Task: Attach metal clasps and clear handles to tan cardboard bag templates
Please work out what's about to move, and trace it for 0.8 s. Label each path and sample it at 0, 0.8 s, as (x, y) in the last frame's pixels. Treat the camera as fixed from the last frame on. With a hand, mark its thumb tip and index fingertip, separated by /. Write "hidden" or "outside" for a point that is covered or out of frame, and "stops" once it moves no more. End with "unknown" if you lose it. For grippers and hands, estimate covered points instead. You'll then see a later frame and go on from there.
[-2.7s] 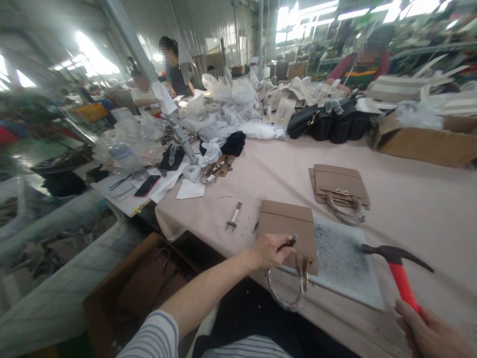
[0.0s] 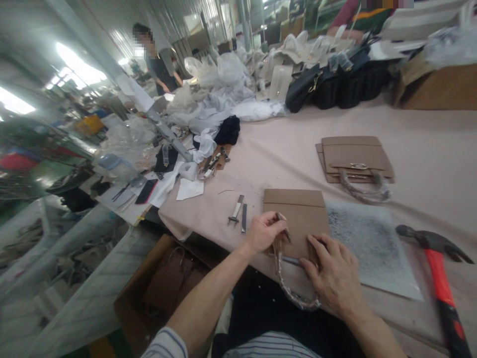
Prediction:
thin metal hole punch: (282, 226) (292, 233)
left hand: (286, 221)/(283, 223) (296, 231)/(295, 237)

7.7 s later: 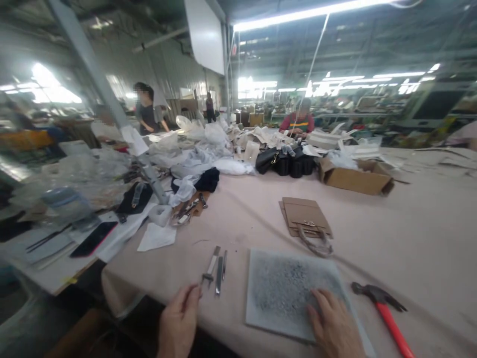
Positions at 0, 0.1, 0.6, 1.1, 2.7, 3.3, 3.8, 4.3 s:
tan bag panel with metal clasp and handle: (306, 216) (306, 216) (315, 217) (308, 220) (281, 280) (283, 278) (290, 284) (297, 292)
two-pronged metal punch: (212, 266) (212, 266) (212, 266) hidden (212, 259) (242, 262) (257, 274) (251, 283)
left hand: (196, 291)/(200, 287) (223, 278)/(227, 275) (324, 255)/(321, 252) (313, 238)/(312, 240) (217, 273)/(209, 273) (253, 264)/(244, 264) (270, 282)/(262, 280) (265, 289)/(260, 288)
right hand: (312, 303)/(309, 293) (316, 299)/(315, 290) (319, 302)/(318, 287) (320, 302)/(321, 287) (304, 326)/(282, 333) (294, 328)/(278, 318) unknown

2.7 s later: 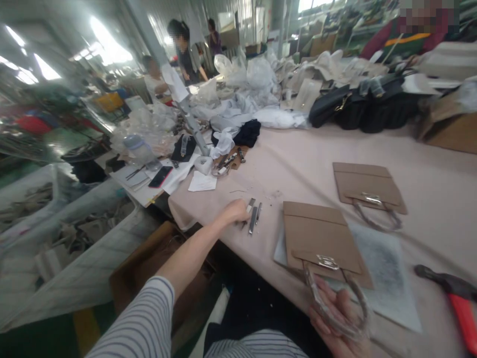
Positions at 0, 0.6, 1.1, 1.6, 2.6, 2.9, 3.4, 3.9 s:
tan bag panel with metal clasp and handle: (322, 241) (326, 239) (334, 247) (343, 256) (340, 258) (342, 259) (341, 258) (335, 251)
two-pronged metal punch: (249, 209) (279, 215) (294, 229) (287, 234) (283, 241) (283, 240) (290, 245) (292, 232)
left hand: (253, 220)/(245, 219) (292, 220)/(281, 219) (309, 239)/(298, 235) (304, 243)/(297, 241) (297, 255)/(296, 254) (299, 252)/(294, 250) (304, 260)/(303, 258) (300, 243)/(302, 242)
right hand: (340, 285)/(311, 281) (328, 282)/(310, 269) unknown

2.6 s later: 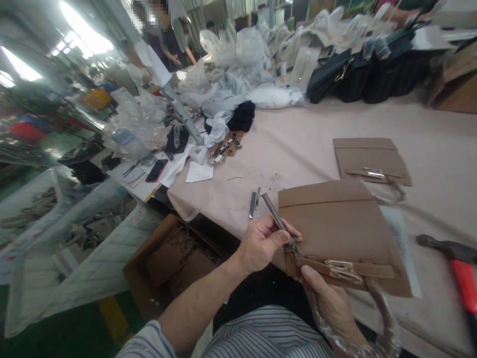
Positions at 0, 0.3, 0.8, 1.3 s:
two-pronged metal punch: (279, 222) (280, 221) (288, 225) (290, 212)
left hand: (294, 233)/(293, 233) (295, 231)/(291, 230) (301, 238)/(301, 236) (298, 222)/(301, 222)
right hand: (302, 264)/(297, 259) (305, 263)/(298, 257) (305, 257)/(298, 254) (308, 256)/(300, 255)

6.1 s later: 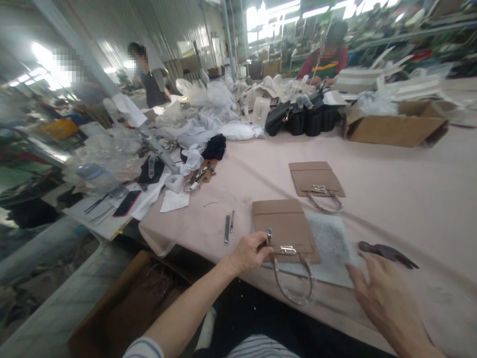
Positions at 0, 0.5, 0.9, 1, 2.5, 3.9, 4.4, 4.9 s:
tan bag panel with metal clasp and handle: (285, 229) (284, 230) (283, 230) (282, 232) (276, 241) (275, 248) (271, 246) (271, 244)
two-pronged metal punch: (268, 240) (270, 251) (279, 232) (282, 233) (271, 231) (272, 235) (269, 237) (268, 235)
left hand: (271, 249)/(271, 245) (271, 247)/(270, 243) (289, 235)/(288, 233) (291, 237)/(291, 234) (282, 237)/(283, 239) (284, 237)/(283, 243) (282, 244)/(282, 245) (279, 240)/(280, 242)

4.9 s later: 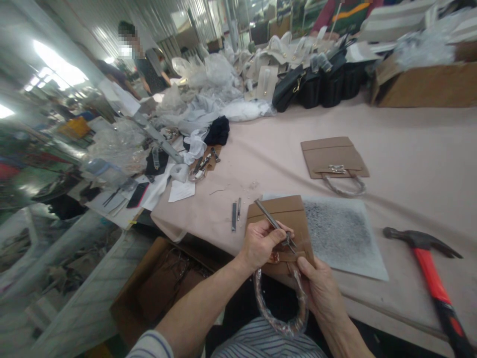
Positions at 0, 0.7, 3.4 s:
tan bag panel with metal clasp and handle: (279, 234) (277, 235) (269, 214)
two-pronged metal punch: (275, 225) (278, 228) (297, 220)
left hand: (287, 231)/(288, 232) (292, 235)/(292, 234) (297, 234)/(295, 234)

